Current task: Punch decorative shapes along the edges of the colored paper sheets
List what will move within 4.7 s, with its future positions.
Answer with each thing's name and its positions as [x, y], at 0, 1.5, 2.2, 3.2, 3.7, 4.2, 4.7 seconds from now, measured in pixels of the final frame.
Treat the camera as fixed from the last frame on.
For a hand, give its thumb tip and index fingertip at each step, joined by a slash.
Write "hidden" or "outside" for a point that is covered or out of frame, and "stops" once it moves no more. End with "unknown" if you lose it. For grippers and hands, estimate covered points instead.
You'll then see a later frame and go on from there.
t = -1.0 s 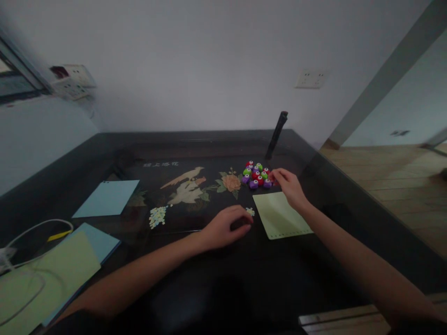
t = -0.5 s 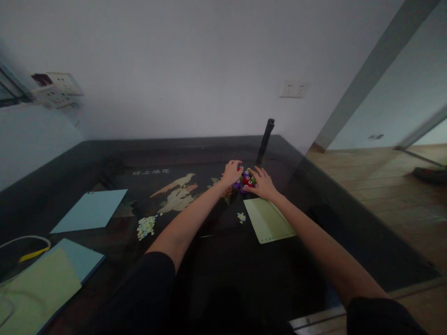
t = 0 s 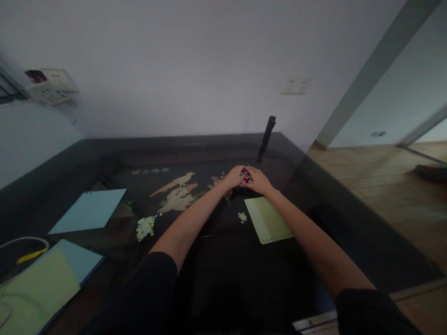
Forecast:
cluster of colorful craft punches: [245, 176] [210, 186] stops
light green sheet with punched edge: [268, 221] [273, 221] [276, 222] [212, 232] [213, 221] stops
stack of light green paper: [268, 221] [273, 221] [276, 222] [212, 232] [213, 220] stops
left hand: [248, 173]/[247, 168] [259, 242]/[270, 231] [262, 245]/[272, 236] [198, 216]/[199, 212] [196, 227]/[196, 217] [199, 232]/[198, 220] [201, 232]/[198, 217]
right hand: [240, 185]/[244, 169] [291, 210]/[294, 207] [288, 218]/[290, 202] [233, 218]/[230, 191] [233, 226]/[229, 219] [232, 231]/[231, 215] [233, 230]/[232, 217]

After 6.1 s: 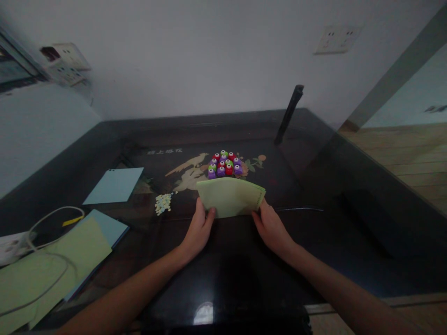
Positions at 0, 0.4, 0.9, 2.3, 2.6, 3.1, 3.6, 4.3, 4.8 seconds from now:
left hand: [214, 207]/[212, 197] [213, 205]/[212, 198] [211, 211]/[211, 193] [207, 210]/[211, 194] [207, 208]/[204, 191] [250, 264]/[252, 268] [244, 266]/[231, 269] [243, 268]/[232, 271] [243, 268]/[233, 272]
right hand: [254, 212]/[248, 200] [253, 214]/[251, 190] [254, 214]/[253, 191] [256, 214]/[248, 200] [259, 208]/[252, 200] [244, 233]/[249, 242] [244, 247]/[262, 254] [244, 255]/[259, 262] [245, 257]/[257, 265]

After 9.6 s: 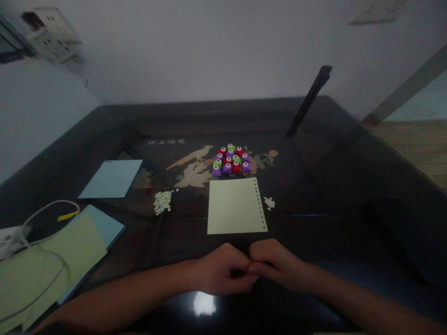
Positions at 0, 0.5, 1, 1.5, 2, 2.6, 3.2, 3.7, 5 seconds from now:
light green sheet with punched edge: [235, 205] [235, 205] [235, 205] [235, 205] [235, 205] [235, 205] [235, 205] [235, 203] [232, 195]
left hand: [254, 282]/[243, 291] [256, 283]/[245, 293] [254, 281]/[245, 292] [255, 281]/[246, 292] [255, 277]/[247, 290] [256, 272]/[254, 276] [219, 193]/[219, 180] [218, 193]/[218, 178] [215, 183]/[208, 178]
right hand: [249, 271]/[262, 280] [249, 270]/[260, 278] [250, 269]/[262, 278] [249, 270]/[260, 280] [249, 269]/[260, 278] [255, 257]/[262, 270] [251, 194]/[249, 175] [251, 195]/[249, 177] [256, 187]/[258, 184]

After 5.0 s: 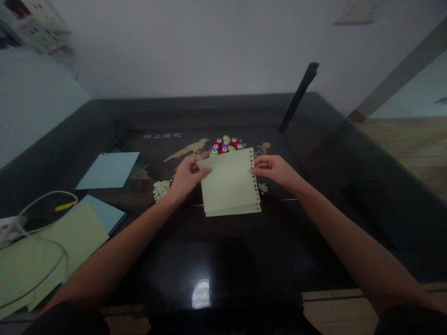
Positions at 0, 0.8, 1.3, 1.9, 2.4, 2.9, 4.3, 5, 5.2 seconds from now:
purple craft punch: [240, 146] [240, 146] [240, 146] [240, 146] [237, 159] [286, 166] [298, 152] [302, 151] [302, 151]
light green sheet with punched edge: [228, 180] [234, 185] [237, 195] [236, 195] [234, 197] [229, 164] [238, 169] [240, 172] [239, 173]
left hand: [212, 170]/[205, 166] [224, 197]/[220, 200] [225, 205]/[220, 207] [224, 207]/[222, 204] [222, 210]/[223, 206] [230, 187]/[226, 189] [241, 193]/[235, 208] stops
right hand: [250, 172]/[252, 170] [251, 171]/[253, 170] [256, 161]/[257, 169] [245, 146]/[245, 146] [241, 160]/[241, 155] [269, 173]/[269, 163] [284, 177]/[282, 170] stops

